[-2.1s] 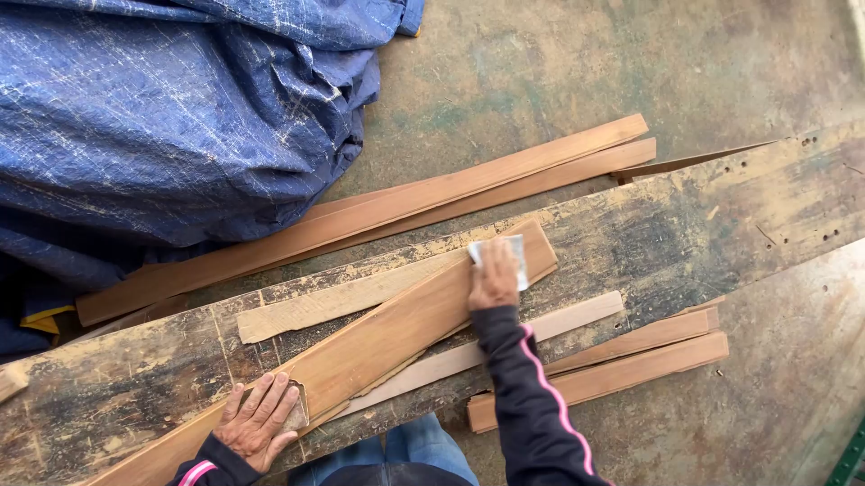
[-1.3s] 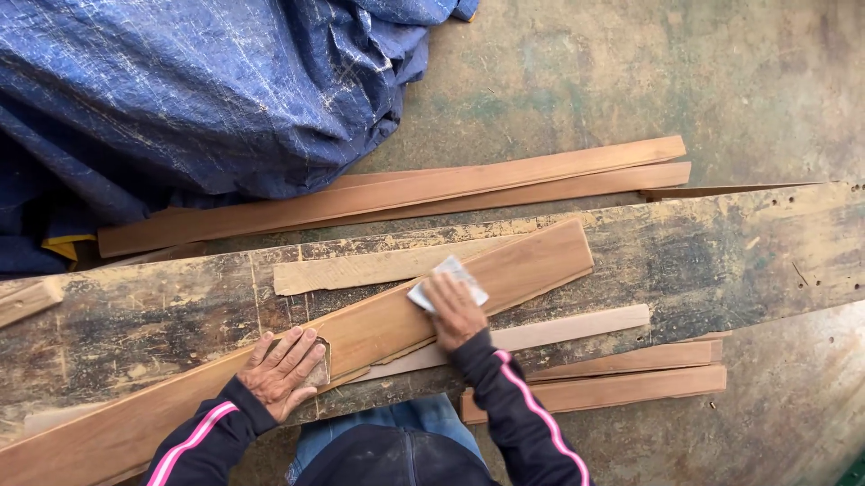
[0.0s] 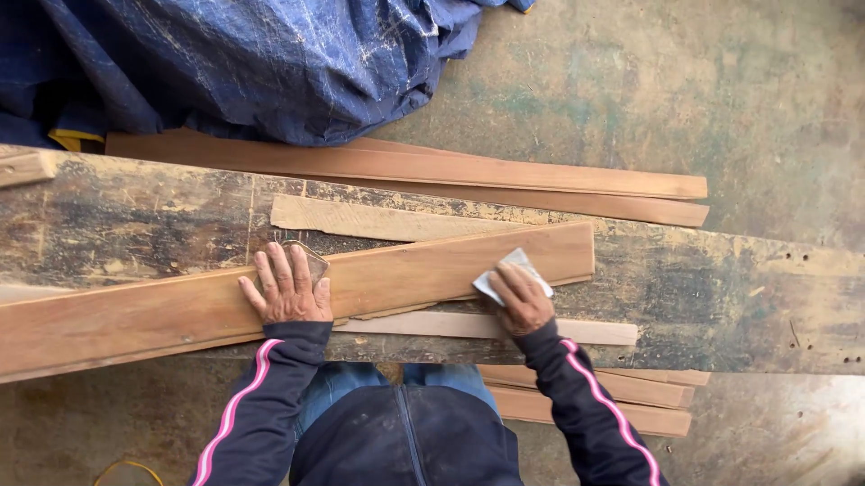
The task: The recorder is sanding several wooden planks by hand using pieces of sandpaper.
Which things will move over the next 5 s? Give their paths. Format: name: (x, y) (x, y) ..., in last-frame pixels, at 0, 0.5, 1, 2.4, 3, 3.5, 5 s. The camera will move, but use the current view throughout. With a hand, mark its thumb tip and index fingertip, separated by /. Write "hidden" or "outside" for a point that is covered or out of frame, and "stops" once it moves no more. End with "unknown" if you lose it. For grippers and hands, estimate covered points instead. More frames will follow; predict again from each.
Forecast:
long wooden plank: (277, 300) (277, 301) (277, 303) (278, 298) (278, 300) (273, 301) (261, 293)
folded pale blue-grey sandpaper: (514, 277) (493, 298) (484, 295) (568, 276) (555, 281) (601, 276) (495, 265)
small brown sanding pad: (305, 265) (288, 267) (289, 269) (287, 266) (288, 266) (290, 266) (165, 291)
left hand: (328, 280)/(294, 247) (309, 284)/(275, 251) (310, 287)/(277, 254) (307, 284)/(276, 252) (308, 283)/(277, 250) (309, 283)/(278, 250) (188, 300)/(145, 274)
right hand: (505, 305)/(493, 275) (477, 314)/(471, 298) (469, 311)/(460, 295) (554, 291)/(544, 279) (535, 294)/(528, 283) (591, 284)/(583, 281) (480, 279)/(478, 262)

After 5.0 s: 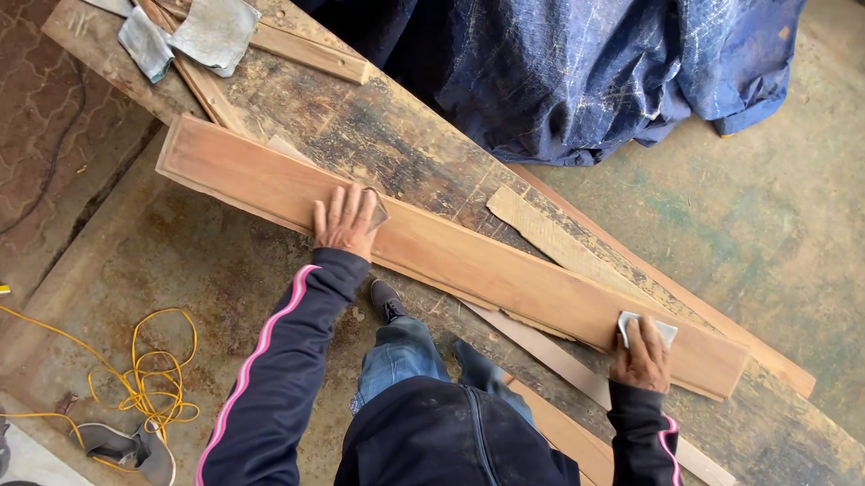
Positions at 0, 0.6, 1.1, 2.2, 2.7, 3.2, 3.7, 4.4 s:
long wooden plank: (439, 252) (444, 232) (424, 251) (325, 301) (213, 343) (181, 341) (257, 308) (286, 294)
folded pale blue-grey sandpaper: (646, 331) (531, 263) (462, 265) (400, 306) (192, 294) (129, 259) (417, 318) (209, 304)
small brown sanding pad: (370, 211) (307, 167) (193, 13) (178, 49) stops
left hand: (374, 227)/(369, 191) (308, 184)/(302, 152) (195, 36)/(195, 6) (96, 221)/(102, 195) (24, 274)/(60, 250) outside/(43, 204) outside/(11, 182) (46, 202)/(92, 191)
right hand: (623, 336)/(630, 322) (510, 269)/(515, 249) (446, 277)/(453, 259) (369, 305)/(395, 289) (166, 294)/(167, 262) (104, 266)/(101, 229) (398, 319)/(416, 301) (187, 323)/(155, 290)

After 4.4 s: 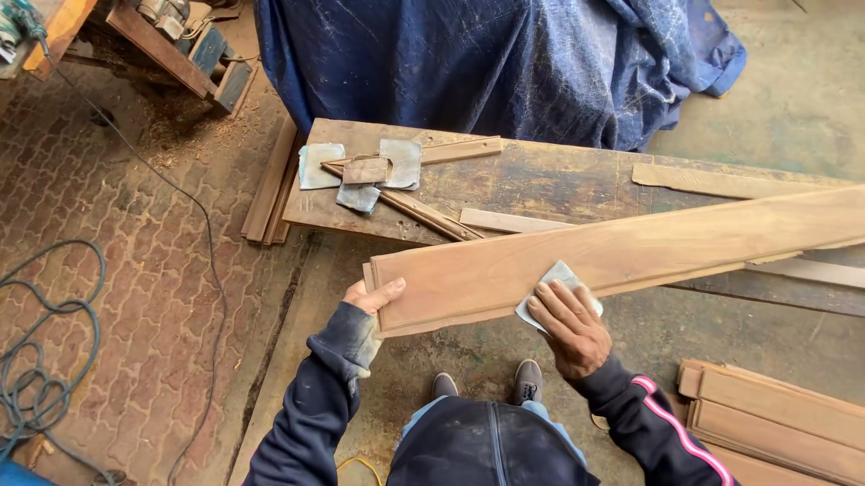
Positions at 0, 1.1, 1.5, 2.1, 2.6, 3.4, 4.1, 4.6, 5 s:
long wooden plank: (629, 254) (577, 267) (597, 286) (636, 283) (645, 289) (648, 294) (475, 121) (333, 222) (317, 199)
folded pale blue-grey sandpaper: (558, 297) (742, 275) (702, 298) (785, 295) (777, 261) (597, 315) (411, 206) (315, 219) (319, 184)
left hand: (398, 283)/(403, 272) (350, 289)/(345, 280) (435, 289)/(402, 255) (571, 333)/(564, 266) (576, 337)/(571, 269) (412, 291)/(401, 292) (339, 368)/(343, 348) unknown
right hand: (534, 327)/(517, 303) (737, 286)/(749, 268) (680, 297)/(691, 277) (762, 290)/(778, 277) (752, 254)/(769, 240) (619, 302)/(606, 296) (423, 178)/(421, 178) (310, 196)/(315, 207) (319, 167)/(320, 175)

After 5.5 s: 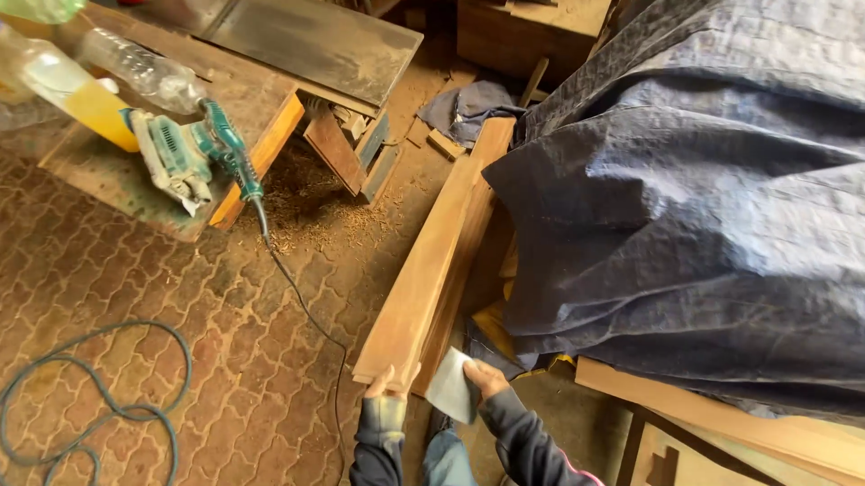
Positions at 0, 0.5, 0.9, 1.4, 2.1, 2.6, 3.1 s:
long wooden plank: (426, 270) (431, 214) (422, 202) (427, 202) hidden hidden hidden
folded pale blue-grey sandpaper: (453, 385) (434, 372) (419, 370) (410, 413) outside outside outside
left hand: (389, 373)/(395, 364) (397, 293)/(400, 286) (352, 370)/(356, 358) unknown
right hand: (467, 366)/(458, 368) (455, 356)/(447, 355) (436, 358)/(427, 361) (419, 393)/(414, 401) outside outside outside

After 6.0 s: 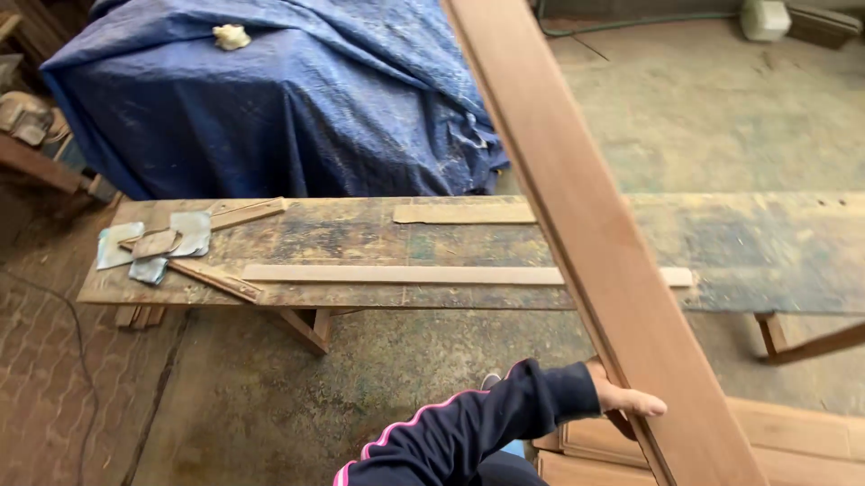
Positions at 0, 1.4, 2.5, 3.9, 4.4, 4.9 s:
long reddish wooden plank: (601, 257) (493, 297) (512, 260) (520, 249) (514, 260) (512, 269)
folded pale blue-grey sandpaper: hidden hidden (752, 260) (586, 239) (641, 257) (660, 263)
left hand: (662, 407)/(670, 397) (616, 302)/(619, 307) (501, 270)/(475, 238) (423, 276)/(400, 233) (429, 273)/(386, 239) (425, 278)/(384, 242)

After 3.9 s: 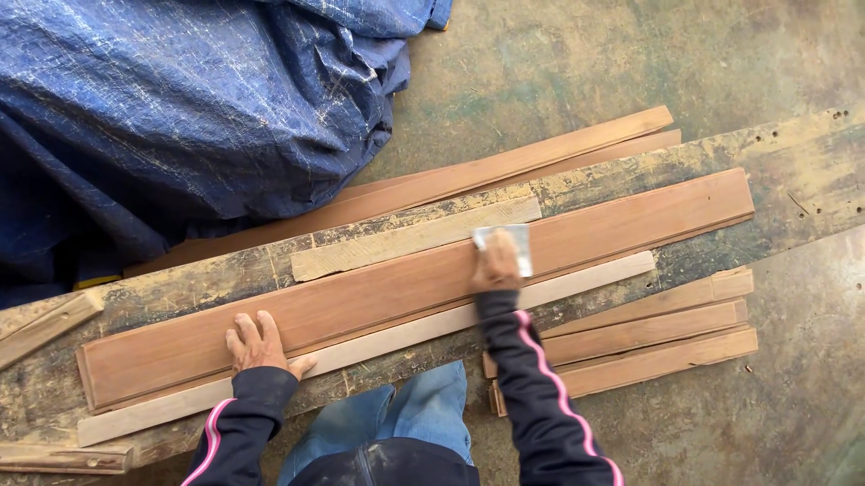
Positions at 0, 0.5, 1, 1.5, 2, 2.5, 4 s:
long reddish wooden plank: (426, 283) (418, 293) (417, 303) (424, 301) (418, 289) (426, 288) (401, 298)
folded pale blue-grey sandpaper: (503, 248) (565, 256) (586, 263) (550, 267) (506, 287) (488, 300) (379, 268)
left hand: (312, 359)/(259, 311) (319, 350)/(242, 321) (315, 356)/(241, 324) (312, 356)/(235, 324) (310, 344)/(231, 316) (314, 342)/(237, 313) outside
right hand: (487, 253)/(492, 237) (536, 255)/(541, 244) (549, 263)/(548, 251) (520, 268)/(520, 255) (490, 297)/(490, 278) (480, 313)/(475, 293) (341, 306)/(326, 294)

